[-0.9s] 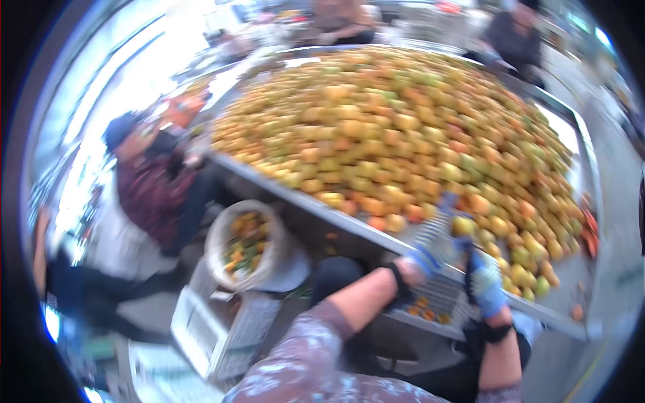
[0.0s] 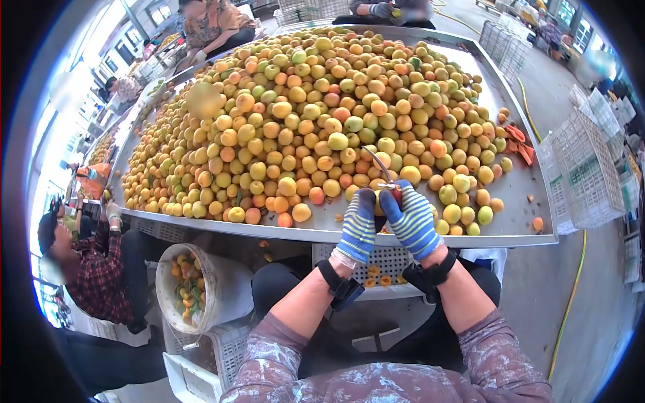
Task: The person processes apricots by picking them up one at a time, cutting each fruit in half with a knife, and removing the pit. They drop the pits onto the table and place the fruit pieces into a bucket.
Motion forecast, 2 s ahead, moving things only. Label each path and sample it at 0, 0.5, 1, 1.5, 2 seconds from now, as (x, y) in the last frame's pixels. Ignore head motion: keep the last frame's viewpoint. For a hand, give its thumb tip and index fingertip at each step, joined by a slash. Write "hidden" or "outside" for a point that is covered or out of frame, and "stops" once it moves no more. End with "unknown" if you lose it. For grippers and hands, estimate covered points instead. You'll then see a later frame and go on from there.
curved knife with red handle: (388, 177) (393, 181) (391, 172) (382, 189) (384, 197)
yellow-green apricot: (379, 206) (377, 205) (375, 205) (361, 183) (369, 185)
left hand: (367, 188)/(378, 195) (379, 194)/(383, 200) (369, 182)/(381, 189) (355, 183)/(364, 176) (373, 189)/(368, 174)
right hand: (380, 195)/(387, 192) (382, 194)/(390, 197) (383, 188)/(387, 188) (387, 203)/(385, 206) (384, 211)/(393, 210)

